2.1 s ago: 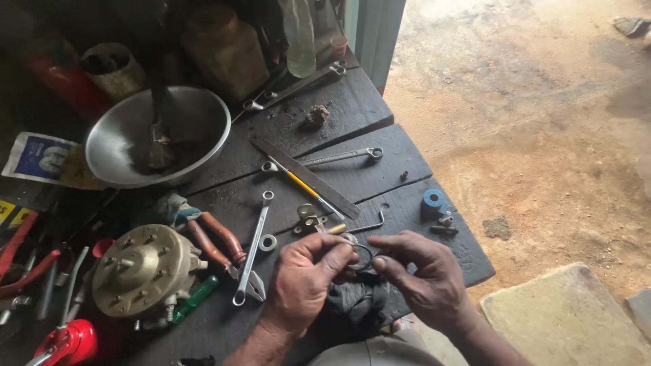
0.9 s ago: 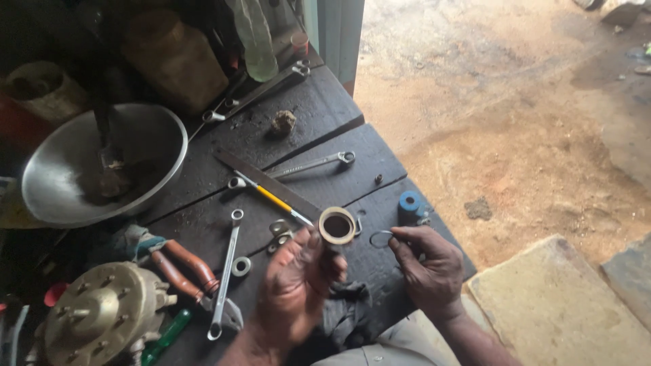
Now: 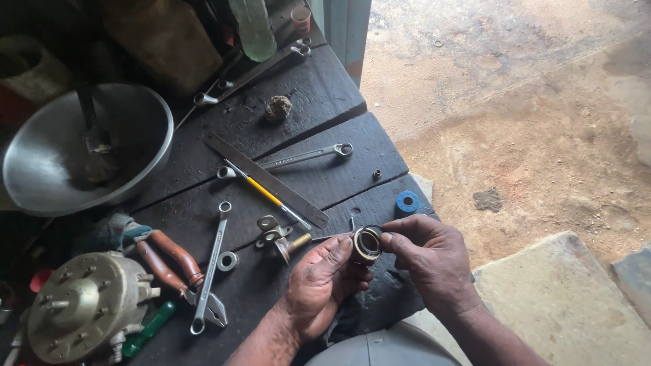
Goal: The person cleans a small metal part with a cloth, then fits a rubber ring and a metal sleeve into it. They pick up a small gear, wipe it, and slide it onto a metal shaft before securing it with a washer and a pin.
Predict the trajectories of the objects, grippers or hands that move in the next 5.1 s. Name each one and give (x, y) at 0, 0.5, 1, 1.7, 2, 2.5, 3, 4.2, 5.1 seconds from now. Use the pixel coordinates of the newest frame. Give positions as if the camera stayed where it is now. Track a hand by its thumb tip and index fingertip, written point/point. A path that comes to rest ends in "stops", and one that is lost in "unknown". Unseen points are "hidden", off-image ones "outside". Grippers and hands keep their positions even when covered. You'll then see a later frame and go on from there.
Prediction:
black rubber O-ring: (370, 239) (362, 243) (362, 244) (358, 244) (357, 241) (351, 239) hidden hidden hidden
cup-shaped metal housing: (365, 247) (361, 246) (361, 247) (358, 246) (356, 244) (350, 241) (355, 250) (333, 205) (333, 205)
small ribbed metal gear: (227, 261) (227, 261) (227, 261) (227, 261) (227, 261) (227, 261) (227, 261) (221, 259) (372, 263)
left hand: (344, 241)/(367, 244) (336, 240)/(359, 245) (336, 241)/(362, 245) (331, 236)/(354, 249) (333, 236)/(353, 252) (325, 232)/(349, 246) (330, 238)/(354, 252) (229, 274)/(221, 244) (373, 283)/(365, 255)
right hand: (386, 236)/(384, 231) (378, 243)/(372, 233) (367, 260)/(369, 233) (373, 286)/(361, 248) (369, 289)/(351, 236) (372, 298)/(362, 241) (362, 284)/(362, 224) (347, 230)/(349, 194) (376, 266)/(379, 251)

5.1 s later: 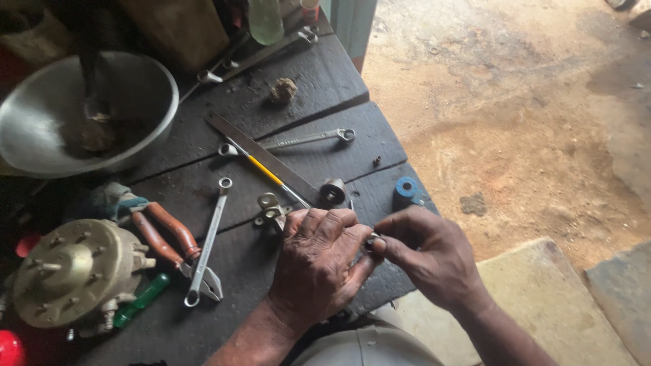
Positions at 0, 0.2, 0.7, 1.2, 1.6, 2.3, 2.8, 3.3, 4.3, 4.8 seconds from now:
small ribbed metal gear: (372, 242) (373, 243) (402, 221) (408, 226) (399, 229) (412, 222) (389, 235) (382, 237) (395, 234) (382, 241)
dark cloth rag: (341, 317) (341, 302) (343, 274) (341, 280) (344, 285) (277, 296) (284, 295) (282, 297) (281, 296) (276, 285)
left hand: (374, 260)/(368, 231) (375, 259)/(369, 231) (352, 285)/(348, 257) (351, 286)/(346, 266) (352, 289)/(345, 273) (283, 281)/(274, 278) (287, 280)/(280, 277) (286, 277)/(277, 276) (284, 279)/(276, 277) (298, 281)/(283, 260)
right hand: (377, 245)/(379, 232) (373, 243)/(369, 235) (394, 222)/(405, 217) (407, 231)/(410, 219) (399, 236)/(403, 228) (417, 233)/(417, 218) (395, 244)/(400, 240) (385, 246)/(387, 232) (396, 240)/(396, 234) (368, 248)/(379, 238)

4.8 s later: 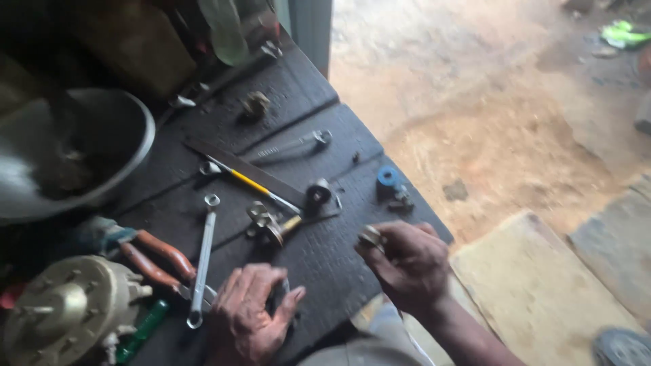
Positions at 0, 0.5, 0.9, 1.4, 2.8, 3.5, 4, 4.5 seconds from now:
small ribbed metal gear: (370, 238) (355, 241) (359, 245) (361, 246) (379, 224) (380, 238) (365, 242) (356, 236)
dark cloth rag: (278, 296) (247, 301) stops
left hand: (298, 290)/(281, 272) (358, 257)/(352, 237) (360, 265)/(352, 236) (361, 262)/(357, 241) (318, 288)/(310, 253) (313, 284)/(307, 250) (313, 286)/(307, 253) (231, 276)/(222, 255)
right hand: (359, 247)/(367, 236) (359, 262)/(360, 227) (366, 258)/(355, 237) (369, 259)/(358, 243) (374, 240)/(380, 224) (379, 254)/(386, 225) (367, 255)/(368, 235) (328, 295)/(318, 272)

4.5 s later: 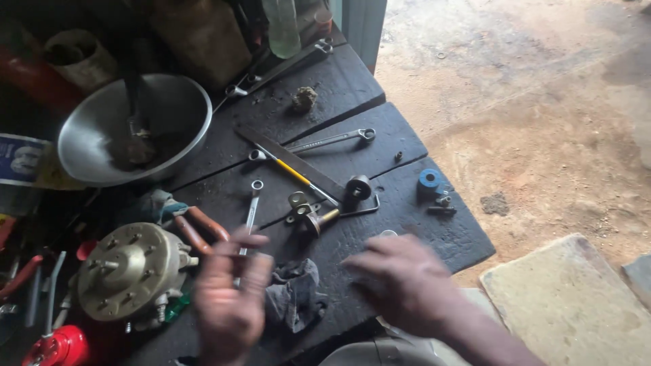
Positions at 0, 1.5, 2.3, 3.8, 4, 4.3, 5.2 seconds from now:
small ribbed metal gear: (388, 235) (365, 242) (394, 221) (389, 216) (385, 218) (389, 216) (383, 223)
dark cloth rag: (294, 295) (395, 273) (416, 239) (416, 239) (416, 239) (412, 226) (395, 225)
left hand: (265, 260)/(258, 239) (370, 256)/(364, 235) (398, 227)/(395, 208) (389, 222)/(388, 201) (386, 223)/(386, 206) (388, 225)/(384, 212) (384, 238)/(379, 223)
right hand: (355, 289)/(347, 266) (410, 274)/(403, 262) (369, 343)/(365, 316) unknown

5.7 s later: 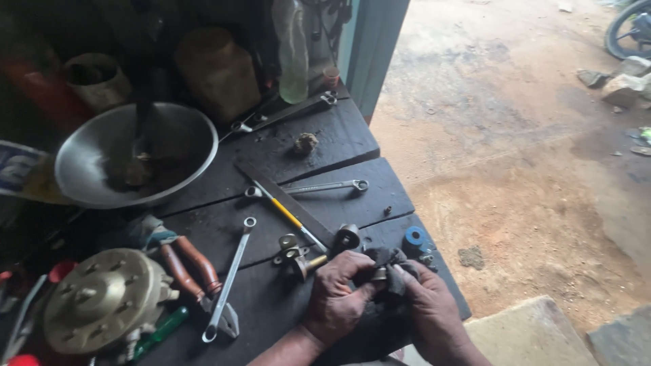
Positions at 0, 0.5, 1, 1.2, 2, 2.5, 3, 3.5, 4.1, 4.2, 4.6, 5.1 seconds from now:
dark cloth rag: (394, 274) (393, 279) (400, 279) (399, 279) (393, 275) (399, 277) (398, 281) (396, 281) (395, 279) (400, 281) (401, 282) (402, 287)
left hand: (380, 285)/(376, 271) (384, 291)/(382, 274) (383, 292)/(384, 275) (384, 291)/(385, 273) (386, 288)/(385, 271) (387, 293)/(384, 276) (387, 297)/(384, 278) (381, 298)/(380, 282) (382, 299)/(382, 286) (383, 302)/(381, 286) (386, 292)/(376, 277) (380, 296)/(381, 270)
right hand: (398, 270)/(387, 264) (396, 277)/(390, 266) (398, 280)/(397, 268) (399, 276)/(395, 267) (387, 281)/(394, 265) (394, 279)/(391, 268) (395, 283)/(389, 274) (384, 290)/(390, 280) (388, 287)/(384, 276) (392, 284)/(384, 276) (382, 286)/(388, 285) (390, 284)/(387, 288)

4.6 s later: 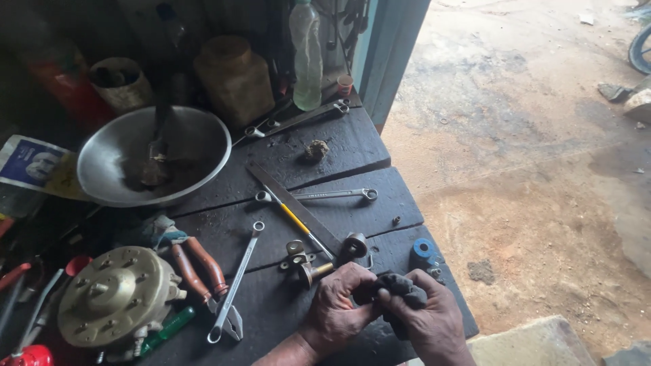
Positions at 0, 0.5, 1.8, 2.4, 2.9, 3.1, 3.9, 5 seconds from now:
small ribbed metal gear: (378, 291) (376, 283) (372, 278) (370, 292) (361, 289) (372, 291) hidden hidden
dark cloth rag: (402, 292) (402, 297) (422, 304) (380, 323) (419, 300) (428, 300) (383, 315) (382, 314)
left hand: (386, 301)/(377, 286) (380, 305)/(382, 279) (357, 260)/(378, 281) (372, 302)/(378, 287) (378, 304)/(373, 279) (387, 305)/(378, 282) (375, 303)/(382, 284) (382, 305)/(382, 284)
right hand: (383, 294)/(389, 293) (391, 293)/(388, 296) (408, 315)/(403, 291) (390, 322)/(376, 301) (439, 295)/(417, 283) (462, 293)/(429, 275) (393, 342)/(375, 285) (394, 345)/(369, 286)

